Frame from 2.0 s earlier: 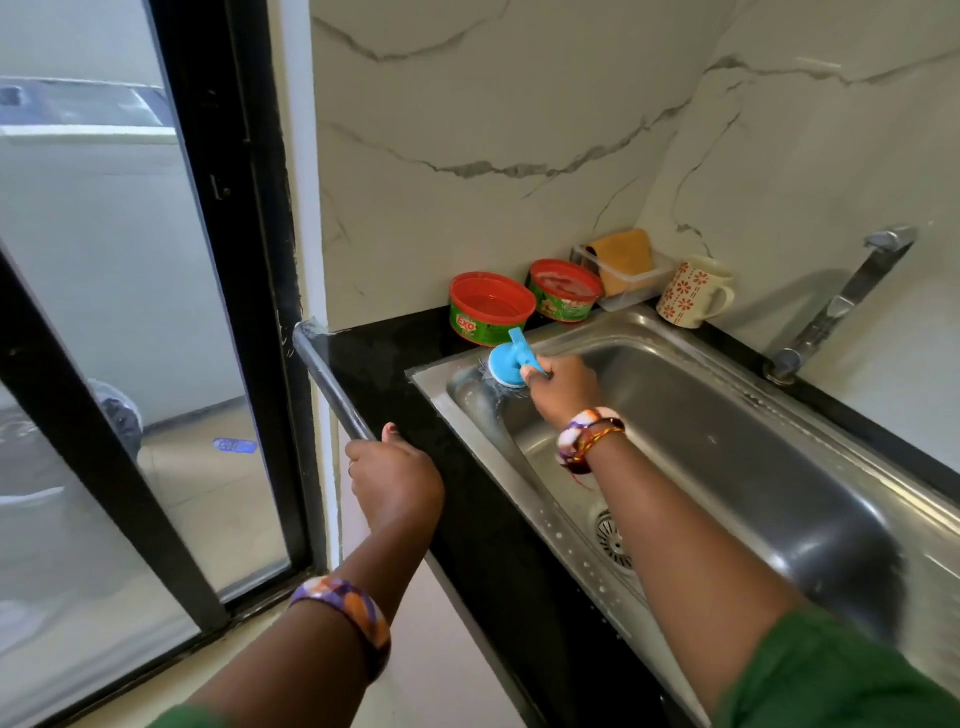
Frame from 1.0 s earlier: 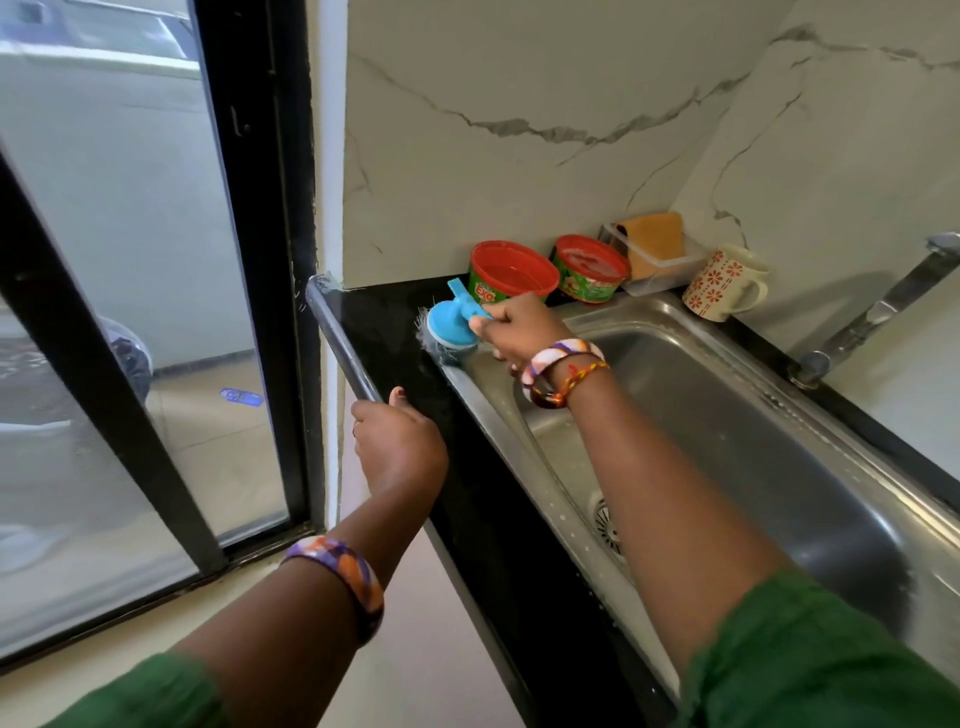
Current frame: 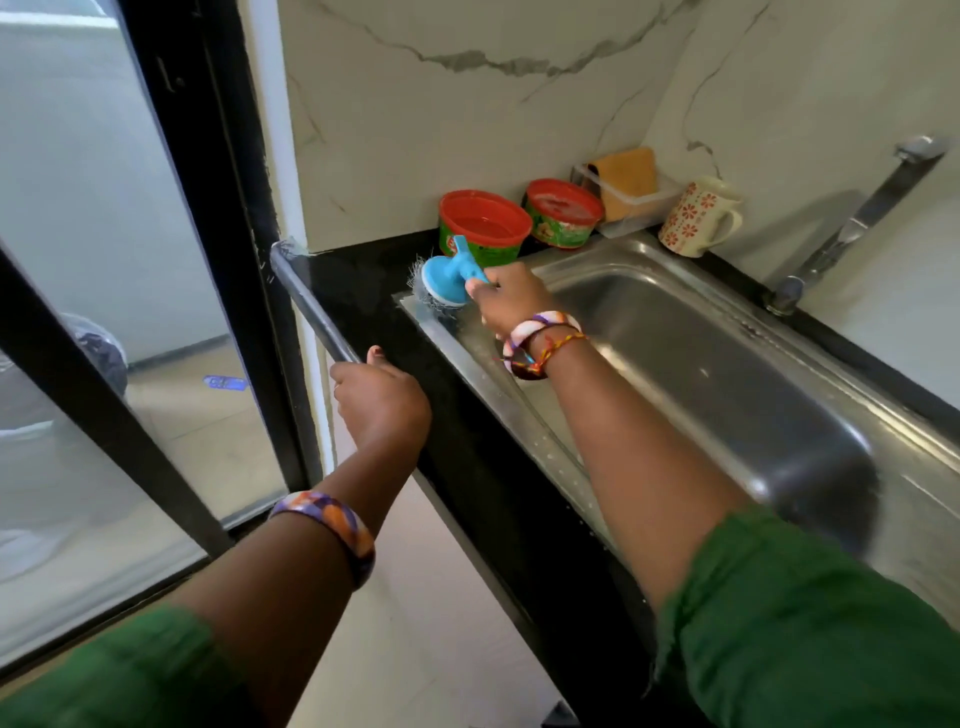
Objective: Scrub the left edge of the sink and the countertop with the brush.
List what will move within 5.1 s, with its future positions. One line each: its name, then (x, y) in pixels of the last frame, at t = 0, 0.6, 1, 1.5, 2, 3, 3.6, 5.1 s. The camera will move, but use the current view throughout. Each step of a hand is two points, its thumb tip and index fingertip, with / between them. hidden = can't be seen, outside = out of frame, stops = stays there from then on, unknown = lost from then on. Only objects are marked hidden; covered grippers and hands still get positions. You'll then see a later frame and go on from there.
blue scrub brush: (458, 275) (486, 304) (600, 394) (570, 364) (567, 360) (528, 339) (510, 315) (605, 432)
right hand: (482, 303)/(480, 320) (519, 335)/(506, 345) (593, 392)/(573, 381) (572, 370)/(547, 349) (584, 388)/(567, 386) (530, 360)/(517, 344) (510, 332)/(493, 323) (615, 450)/(575, 438)

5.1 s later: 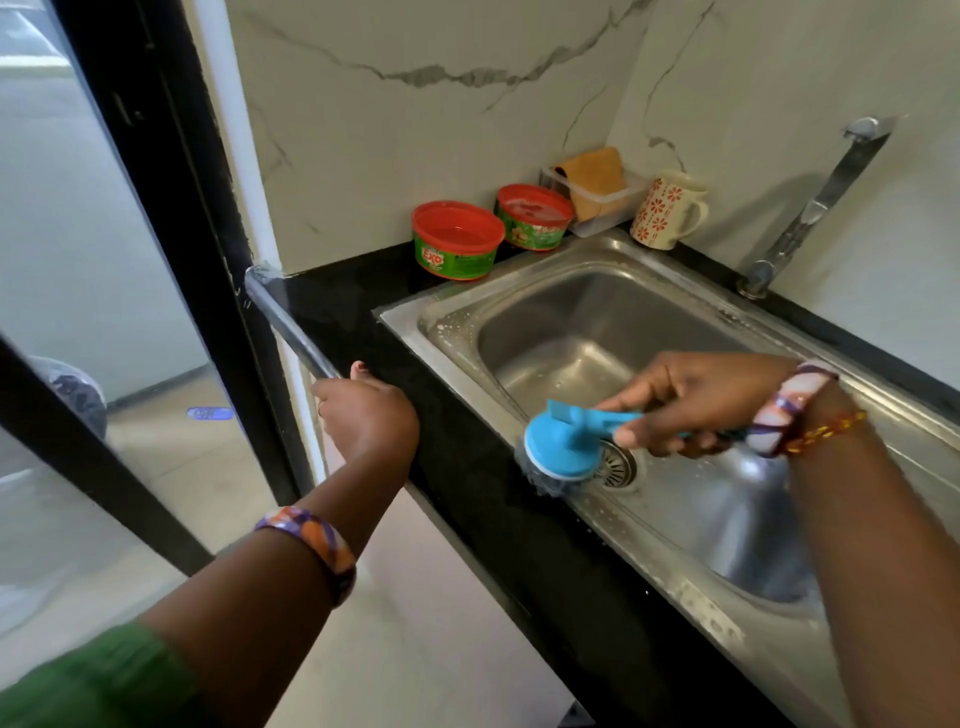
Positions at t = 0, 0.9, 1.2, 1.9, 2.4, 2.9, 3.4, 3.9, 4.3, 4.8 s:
blue scrub brush: (593, 429) (505, 341) (568, 382) (606, 408) (611, 414) (630, 442) (843, 607) outside (848, 618) (549, 378)
left hand: (352, 366)/(338, 382) (350, 364)/(329, 382) (352, 364)/(333, 383) (367, 356)/(338, 382) (364, 355)/(338, 378) (389, 393)/(334, 405) (646, 521)/(592, 465) (632, 530)/(565, 501) (633, 539)/(574, 499) (414, 345)/(409, 321)
right hand: (603, 446)/(564, 438) (510, 353)/(496, 358) (570, 401)/(549, 397) (603, 412)/(571, 394) (607, 427)/(587, 416) (668, 483)/(636, 461) (874, 639)/(816, 593) outside (869, 638)/(821, 572) (561, 386)/(543, 375)

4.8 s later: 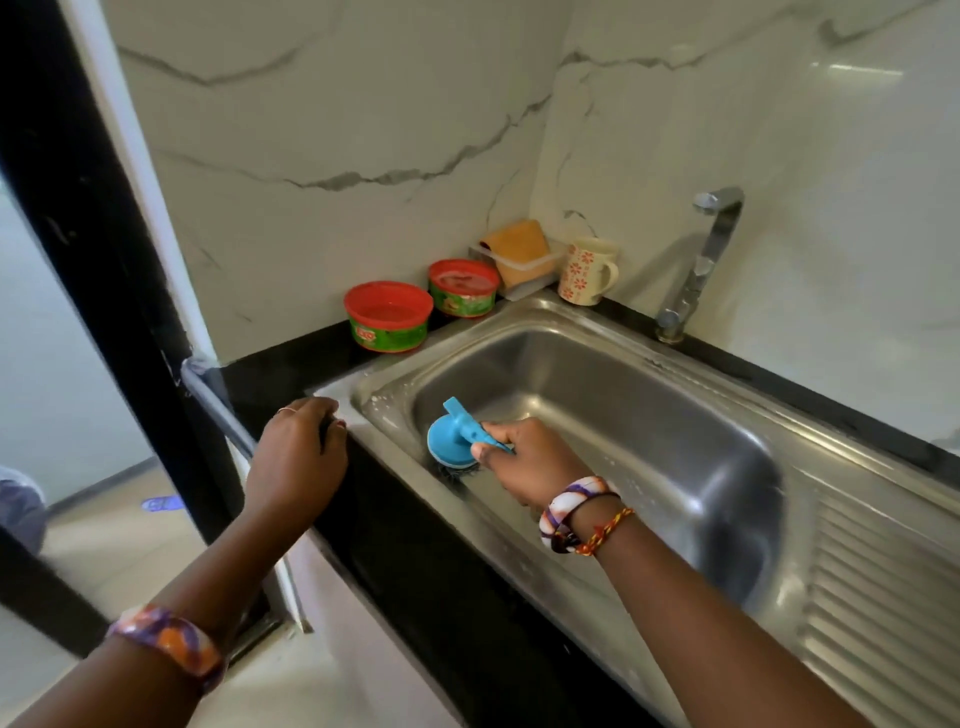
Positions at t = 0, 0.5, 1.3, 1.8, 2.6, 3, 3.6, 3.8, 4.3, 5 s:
blue scrub brush: (468, 435) (404, 246) (492, 163) (487, 232) (439, 363) (518, 322) (543, 304) (456, 359) (489, 332) (475, 427)
left hand: (336, 417)/(334, 395) (350, 357)/(351, 350) (372, 360)/(356, 333) (373, 361)/(355, 329) (348, 360)/(351, 344) stops
right hand: (477, 442)/(464, 432) (415, 255)/(417, 239) (506, 172)/(492, 162) (490, 243)/(494, 235) (445, 371)/(441, 369) (518, 328)/(515, 337) (543, 308)/(546, 311) (458, 366)/(459, 377) (486, 350)/(485, 360) (479, 431)/(479, 435)

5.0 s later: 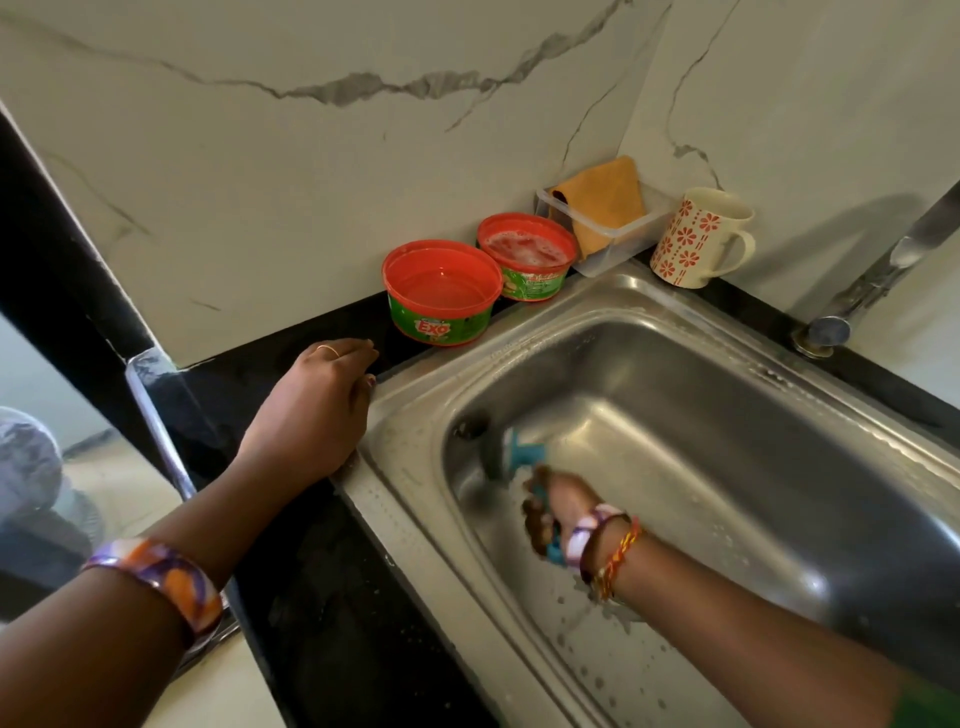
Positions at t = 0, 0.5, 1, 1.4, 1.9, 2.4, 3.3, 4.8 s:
blue scrub brush: (528, 465) (534, 442) (504, 486) (545, 438) (562, 424) (572, 410) (566, 409) (646, 349)
right hand: (533, 466)/(534, 483) (527, 467)/(548, 483) (502, 513)/(521, 512) (534, 475)/(556, 463) (546, 451)/(554, 462) (559, 414)/(578, 424) (580, 406)/(592, 415) (665, 362)/(670, 344)

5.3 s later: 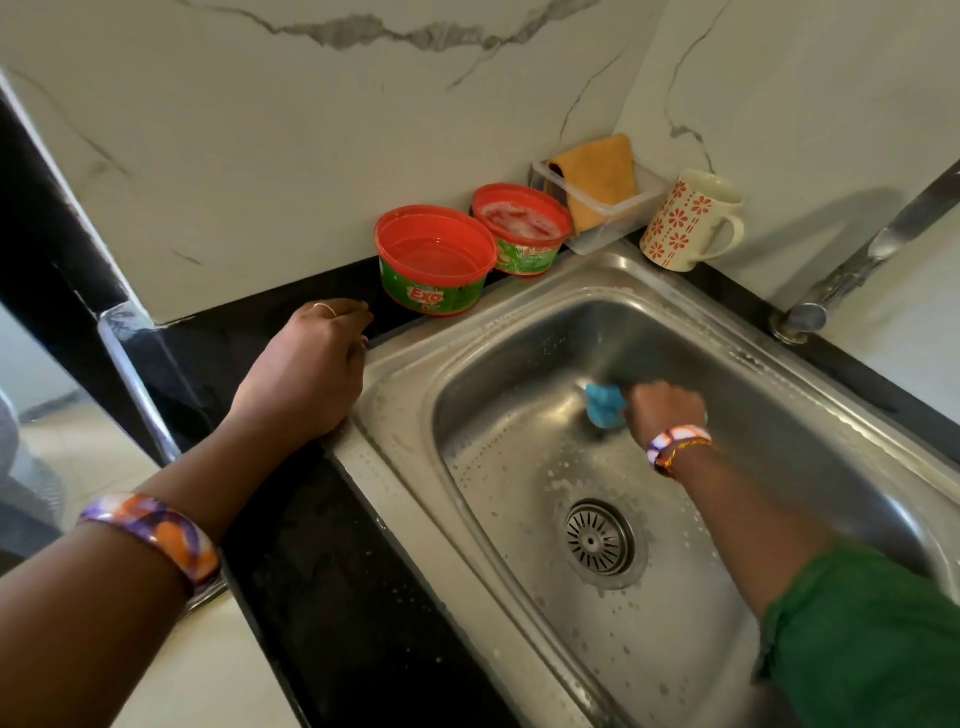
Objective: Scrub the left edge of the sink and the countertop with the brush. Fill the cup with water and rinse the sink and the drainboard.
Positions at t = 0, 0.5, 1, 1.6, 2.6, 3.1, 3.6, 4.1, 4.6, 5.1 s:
blue scrub brush: (612, 405) (480, 466) (523, 364) (523, 470) (373, 317) (346, 307) (317, 320) stops
orange cloth: (595, 177) (595, 177) (595, 177) (595, 177) (595, 177) (595, 177) (595, 177) (595, 177) (607, 145) (655, 121)
left hand: (353, 335)/(363, 309) (352, 333)/(362, 309) (352, 334)/(366, 307) (333, 345)/(367, 305) (231, 327)/(253, 320) (250, 358)/(254, 345) (465, 334)/(432, 314) (561, 159)/(565, 162) (557, 137)/(547, 108) (614, 24)/(642, 96)
right hand: (638, 398)/(642, 391) (496, 466)/(496, 470) (525, 358)/(517, 362) (544, 488)/(523, 451) (334, 325)/(337, 336) (296, 308)/(333, 321) (505, 368)/(531, 427) (651, 204)/(671, 185) (574, 156)/(585, 148) (717, 70)/(739, 7)

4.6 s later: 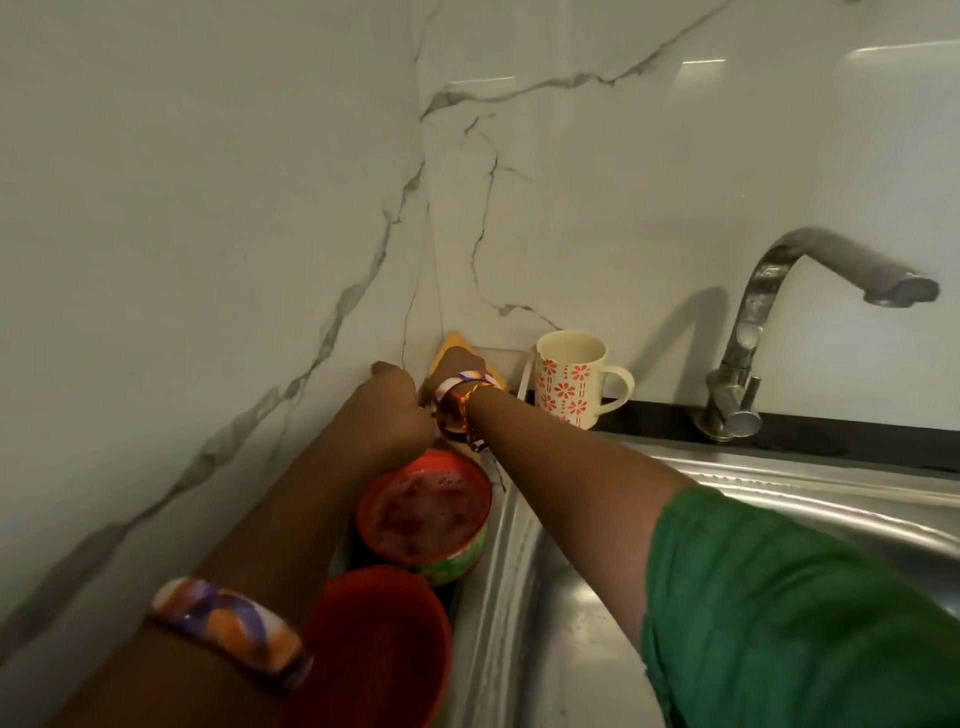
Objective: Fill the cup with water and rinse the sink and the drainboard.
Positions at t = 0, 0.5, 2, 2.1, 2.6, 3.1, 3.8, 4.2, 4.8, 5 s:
orange cloth: (454, 357) (519, 355) hidden hidden hidden hidden outside (588, 576) (467, 419) (467, 419)
left hand: (416, 404)/(382, 374) (434, 317)/(502, 358) unknown
right hand: (434, 393)/(445, 388) (574, 320)/(548, 253) unknown

